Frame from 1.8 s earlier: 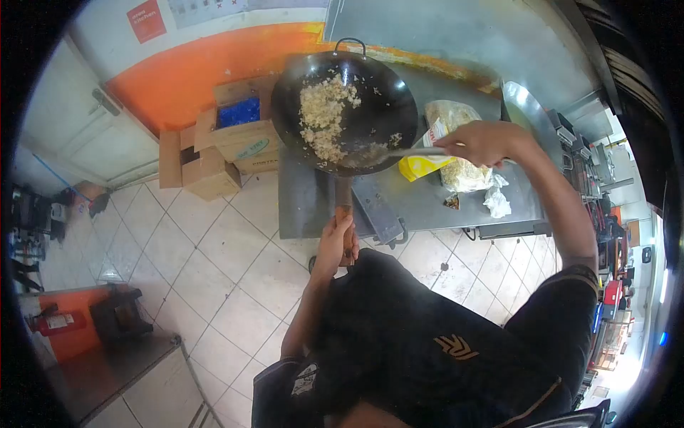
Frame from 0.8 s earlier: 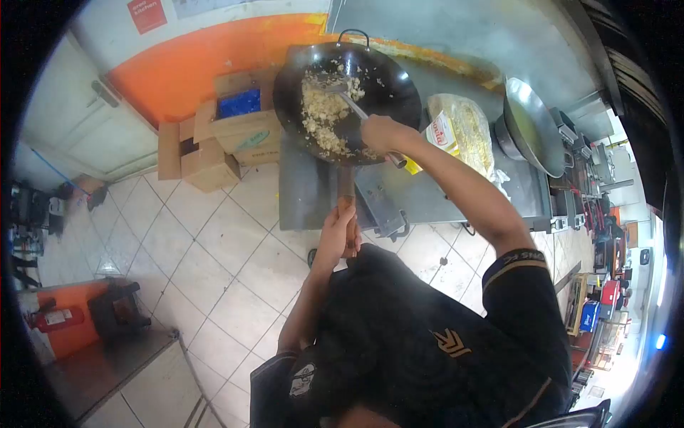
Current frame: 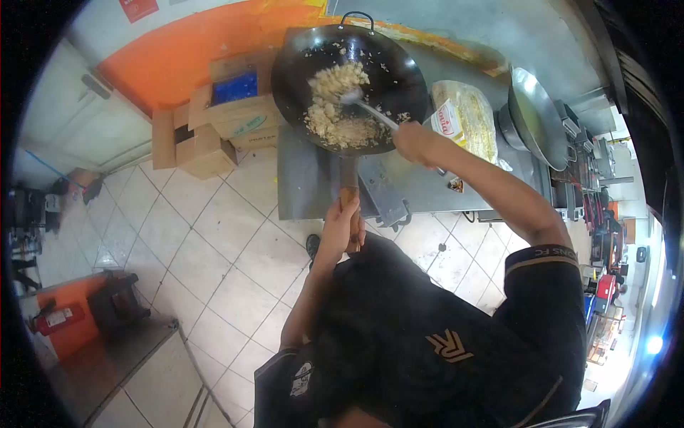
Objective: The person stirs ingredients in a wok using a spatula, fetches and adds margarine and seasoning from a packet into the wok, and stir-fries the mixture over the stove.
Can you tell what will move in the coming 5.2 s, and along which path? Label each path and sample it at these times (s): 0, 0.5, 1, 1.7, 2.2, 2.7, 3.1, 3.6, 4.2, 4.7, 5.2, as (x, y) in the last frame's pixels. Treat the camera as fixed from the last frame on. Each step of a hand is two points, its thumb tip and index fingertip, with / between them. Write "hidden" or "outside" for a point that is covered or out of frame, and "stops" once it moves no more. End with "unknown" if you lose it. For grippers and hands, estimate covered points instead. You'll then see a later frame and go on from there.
black wok with wooden handle: (348, 91) (350, 90) (350, 90) (352, 90) (350, 89) (353, 87) (360, 90) (369, 89) stops
metal spatula: (385, 119) (423, 142) (402, 134) (432, 144) (390, 102) (380, 78) (400, 148) (420, 159) stops
crumpled white plastic bag: (504, 166) (504, 166) (504, 166) (504, 166) (504, 166) (504, 166) (504, 166) (504, 166) (524, 185) (510, 183) (491, 185)
left hand: (357, 198)/(357, 206) (351, 199)/(352, 208) (351, 198)/(351, 209) (351, 200)/(352, 211) (335, 197)/(336, 208) (320, 191)/(321, 203) (341, 195)/(345, 206) (333, 217)/(321, 213) (456, 188)/(453, 176) (451, 190)/(446, 186) (462, 187)/(456, 187)
right hand: (411, 151)/(413, 152) (458, 153)/(472, 159) (421, 143)/(446, 160) (456, 148)/(488, 165) (438, 120)/(425, 117) (396, 107)/(398, 106) (417, 174)/(419, 174) (473, 172)/(461, 166) (499, 188)/(500, 177) (499, 185)/(506, 177) (505, 192)/(504, 191)

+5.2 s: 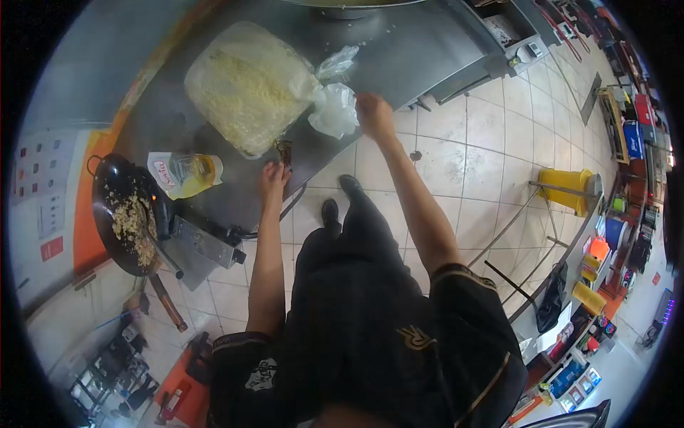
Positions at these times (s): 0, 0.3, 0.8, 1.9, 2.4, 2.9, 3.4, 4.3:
left hand: (278, 164)/(278, 164) (278, 206)/(277, 202) (317, 176)/(318, 172) (464, 105)/(457, 109) (610, 114)/(609, 116) unknown
right hand: (357, 106)/(357, 103) (340, 69)/(352, 65) (368, 83)/(372, 83) (552, 137)/(546, 134) (589, 122)/(586, 116) (558, 95)/(555, 96) (508, 130)/(503, 131) (171, 274)/(178, 274)

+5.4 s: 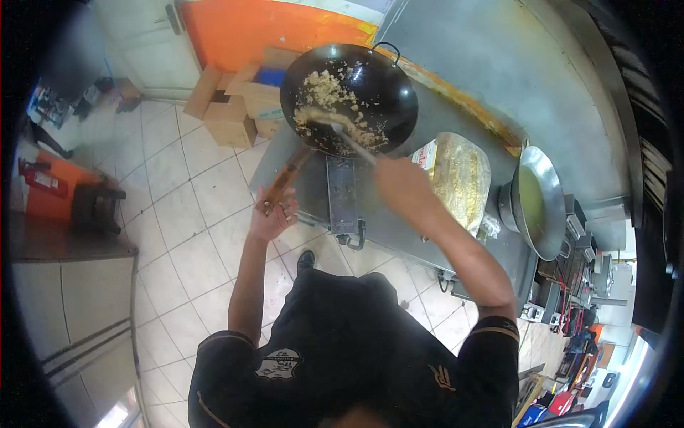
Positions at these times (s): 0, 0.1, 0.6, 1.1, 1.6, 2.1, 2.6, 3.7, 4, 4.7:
black wok with wooden handle: (348, 101) (348, 101) (348, 99) (345, 96) (336, 96) (511, 207) hidden hidden hidden hidden
metal spatula: (359, 148) (358, 133) (338, 114) (380, 127) (376, 158) hidden hidden hidden hidden hidden
left hand: (270, 189)/(294, 193) (265, 176)/(292, 177) (274, 180)/(296, 181) (274, 180)/(297, 181) (267, 183)/(286, 172) (447, 307)/(445, 307) (510, 349)/(507, 348) (570, 365)/(569, 366) (574, 376)/(574, 378) (574, 366)/(573, 367)
right hand: (383, 175)/(389, 174) (375, 160)/(381, 161) (352, 148)/(358, 134) (392, 163)/(395, 144) (399, 191)/(404, 173) (484, 308)/(489, 286) (553, 359)/(552, 355) (562, 373)/(561, 372) (544, 387)/(543, 387) (575, 375)/(575, 374)

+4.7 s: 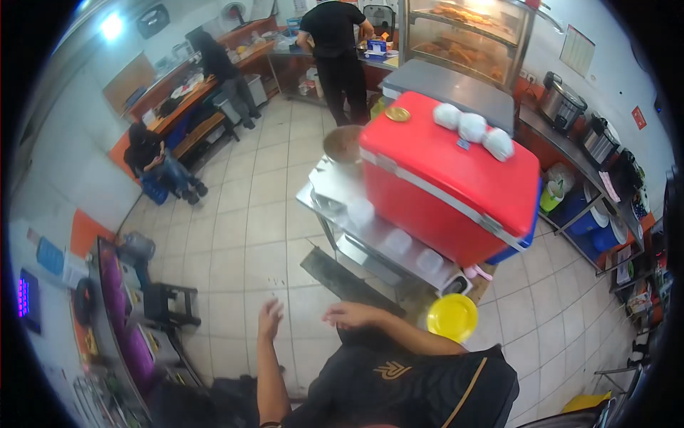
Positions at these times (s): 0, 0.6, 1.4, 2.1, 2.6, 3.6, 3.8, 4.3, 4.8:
left hand: (277, 314)/(276, 301) (228, 248)/(231, 248) (278, 96)/(284, 92) (311, 108)/(314, 109) (325, 92)/(327, 91) (350, 93)/(350, 92) (351, 89)/(350, 90) (352, 82)/(351, 84) (355, 77)/(354, 77)
right hand: (329, 320)/(326, 321) (254, 127)/(255, 128) (324, 96)/(327, 97) (367, 55)/(368, 56) (388, 36)/(388, 37) (388, 38)/(388, 38) (384, 36)/(382, 36) stops

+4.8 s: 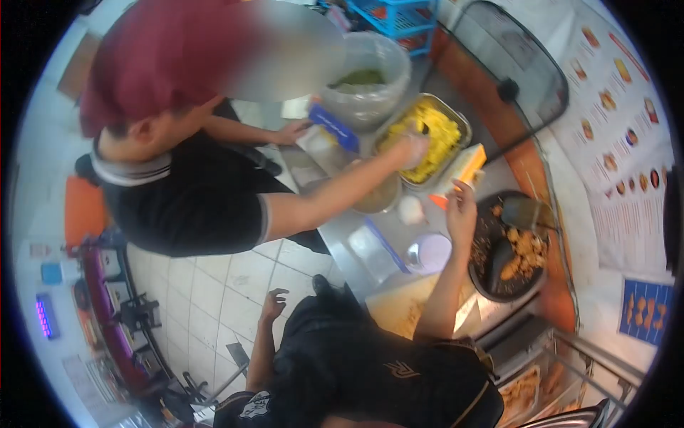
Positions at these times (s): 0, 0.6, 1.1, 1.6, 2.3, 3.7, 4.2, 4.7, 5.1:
small metal serving scoop: (422, 128) (422, 128) (422, 128) (422, 128) (422, 128) (419, 154) (421, 163) (422, 158) (415, 157)
left hand: (282, 306)/(287, 293) (280, 316)/(282, 308) (280, 320)/(284, 308) (280, 320)/(285, 308) (280, 316)/(285, 307) (295, 303)/(302, 290) (292, 308)/(299, 297) (292, 310)/(298, 301) (289, 309)/(295, 301)
right hand: (453, 195)/(456, 182) (444, 189)/(441, 181) (435, 195)/(430, 187) (439, 200)/(436, 192) (433, 212)/(428, 200) (421, 184)/(424, 152) (433, 180)/(424, 159) (424, 171)/(420, 156) (415, 170)/(420, 159)

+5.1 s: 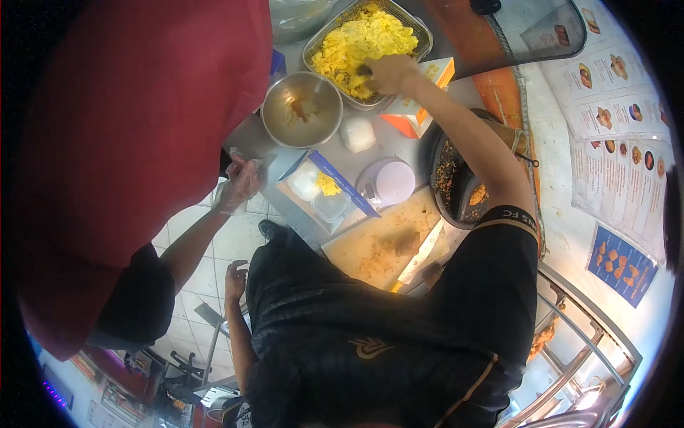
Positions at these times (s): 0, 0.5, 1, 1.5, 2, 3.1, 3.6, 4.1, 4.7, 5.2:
small metal serving scoop: (366, 71) (365, 69) (405, 76) (151, 293) (107, 369) (199, 420) outside outside outside outside
left hand: (241, 274)/(244, 262) (239, 273)/(242, 262) (224, 278)/(225, 268) (195, 291)/(196, 283) (149, 346)/(145, 340) outside/(223, 427) (258, 413)/(257, 411) outside outside outside
right hand: (364, 87)/(369, 72) (361, 74)/(381, 83) (415, 82)/(405, 98) (206, 339)/(214, 341) (111, 388)/(115, 385) outside outside outside outside outside

